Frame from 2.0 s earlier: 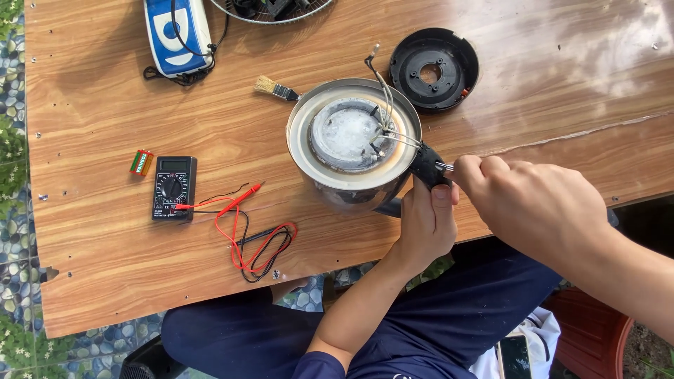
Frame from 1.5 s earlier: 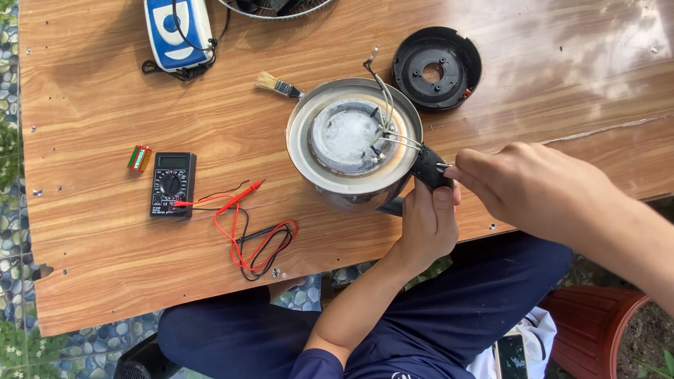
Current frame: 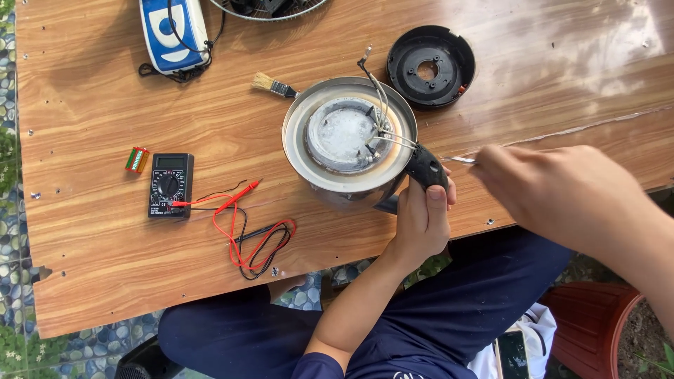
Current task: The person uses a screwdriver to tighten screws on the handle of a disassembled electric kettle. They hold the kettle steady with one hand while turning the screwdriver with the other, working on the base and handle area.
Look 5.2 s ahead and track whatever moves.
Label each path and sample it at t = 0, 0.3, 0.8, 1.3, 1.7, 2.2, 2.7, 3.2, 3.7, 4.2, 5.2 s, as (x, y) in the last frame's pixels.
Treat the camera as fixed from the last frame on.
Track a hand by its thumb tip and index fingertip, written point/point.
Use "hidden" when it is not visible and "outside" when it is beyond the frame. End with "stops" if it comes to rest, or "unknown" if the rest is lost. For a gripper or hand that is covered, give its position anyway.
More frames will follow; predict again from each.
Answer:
steel electric kettle with black handle: (356, 144) (362, 141) (377, 137) (376, 176) (371, 194) (385, 183) (386, 199) (320, 155) (320, 117) (334, 116) (343, 117)
clear-handled screwdriver: (468, 161) (575, 164) (477, 149) (467, 131) (460, 135) (459, 113) (453, 136) (449, 159) (416, 162) (481, 127) (419, 219)
left hand: (436, 186)/(447, 178) (451, 176)/(458, 172) (445, 179)/(447, 182) (398, 262)/(407, 238) (331, 285)/(340, 273) (359, 241)/(315, 205) (381, 248)/(322, 235) (270, 184)/(269, 157) (368, 182)/(356, 149) (377, 168)/(365, 147) (379, 183)/(359, 152)
right hand: (481, 186)/(503, 178) (572, 161)/(563, 140) (444, 165)/(459, 147) (440, 132)/(436, 114) (430, 136)/(426, 119) (422, 130)/(429, 99) (394, 137)/(401, 105) (402, 154)/(414, 126) (382, 176)/(392, 155) (481, 146)/(468, 113) (423, 238)/(442, 220)

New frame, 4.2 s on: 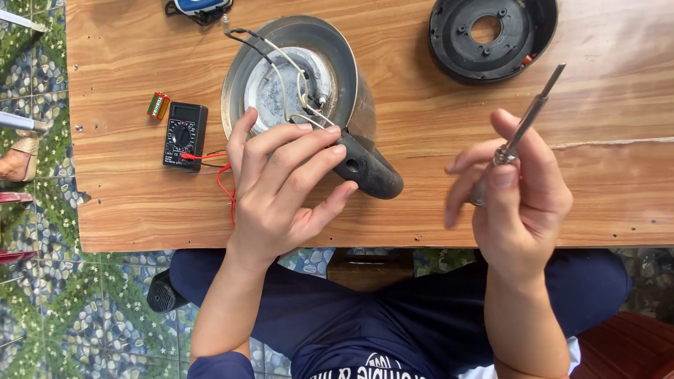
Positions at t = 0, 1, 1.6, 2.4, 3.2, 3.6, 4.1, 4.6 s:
steel electric kettle with black handle: (305, 105) (326, 104) (318, 104) (316, 103) (291, 92) stops
clear-handled screwdriver: (513, 142) (406, 242) (403, 233) (405, 228) (416, 204) (415, 199) (413, 204) (420, 196)
left hand: (355, 176)/(341, 149) (357, 194)/(342, 150) (354, 194)/(344, 150) (356, 194)/(345, 149) (366, 181)/(348, 133) (367, 185)/(350, 132) (371, 183)/(351, 130) (360, 165)/(352, 141)
right hand: (504, 170)/(500, 118) (406, 265)/(433, 250) (401, 255)/(425, 239) (403, 249)/(429, 238) (420, 221)/(450, 242) (422, 203)/(456, 250) (402, 212)/(452, 244) (436, 185)/(432, 238)

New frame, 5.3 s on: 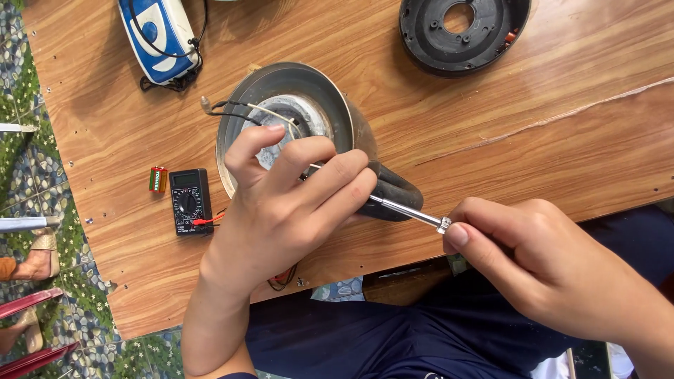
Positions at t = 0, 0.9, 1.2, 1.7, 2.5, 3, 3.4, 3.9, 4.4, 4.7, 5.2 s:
steel electric kettle with black handle: (303, 135) (326, 132) (330, 132) (343, 129) (346, 130) (350, 130) (361, 126) (366, 128) (368, 130) (372, 128) (361, 135)
clear-handled screwdriver: (440, 223) (433, 227) (432, 228) (423, 232) (427, 235) (431, 230) (424, 232) (422, 216) (439, 209) (432, 203) (435, 212)
left hand: (350, 157)/(355, 184) (369, 166)/(359, 189) (369, 170)/(360, 190) (372, 174)/(361, 189) (376, 188)/(363, 189) (375, 188)/(366, 189) (385, 191)/(372, 187) (390, 194)/(370, 175) (391, 200)/(374, 175) (396, 193)/(377, 172) (393, 199)/(374, 175)
right hand: (447, 233)/(468, 269) (439, 229)/(477, 271) (436, 234)/(486, 269) (430, 244)/(473, 280) (434, 250)/(475, 264) (439, 246)/(469, 262) (430, 248)/(462, 259) (429, 226)/(471, 244) (468, 220)/(466, 197) (440, 208)/(481, 243) (458, 214)/(477, 221)

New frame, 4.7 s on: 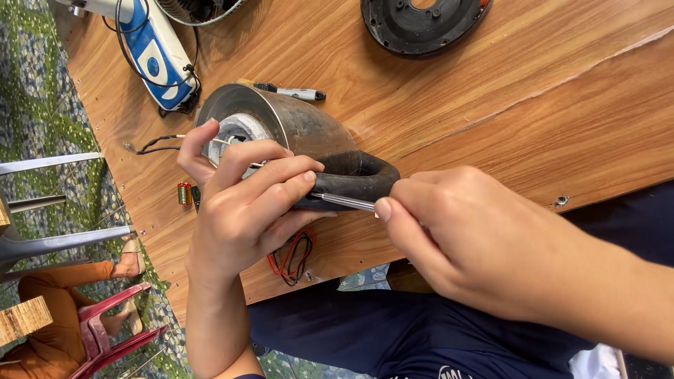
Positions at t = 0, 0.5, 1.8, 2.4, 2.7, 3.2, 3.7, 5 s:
steel electric kettle with black handle: (289, 142) (279, 150) (273, 140) (275, 136) (272, 140) (275, 140) (268, 141) (247, 156)
clear-handled screwdriver: (369, 206) (359, 219) (366, 206) (369, 208) (360, 203) (352, 197) (349, 195) (389, 203)
left hand: (316, 204)/(308, 182) (316, 210)/(305, 186) (303, 203)/(306, 180) (310, 196)/(308, 178) (317, 199)/(309, 177) (317, 202)/(310, 176) (323, 196)/(308, 176) (337, 184)/(340, 180)
right hand: (374, 211)/(426, 243) (376, 221)/(408, 223) (376, 223)/(429, 228) (370, 227)/(421, 232) (382, 209)/(403, 197) (362, 210)/(414, 227) (360, 195)/(411, 228) (371, 220)/(377, 194)

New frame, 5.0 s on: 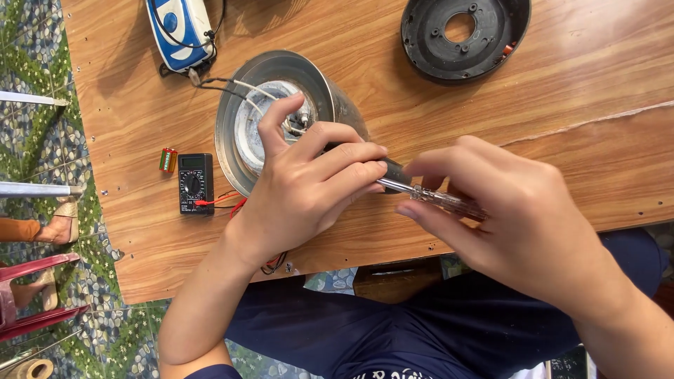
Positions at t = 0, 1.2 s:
steel electric kettle with black handle: (299, 122) (308, 100)
left hand: (380, 167)/(380, 165) (372, 174)/(358, 127)
right hand: (403, 207)/(414, 183) (456, 228)/(463, 208)

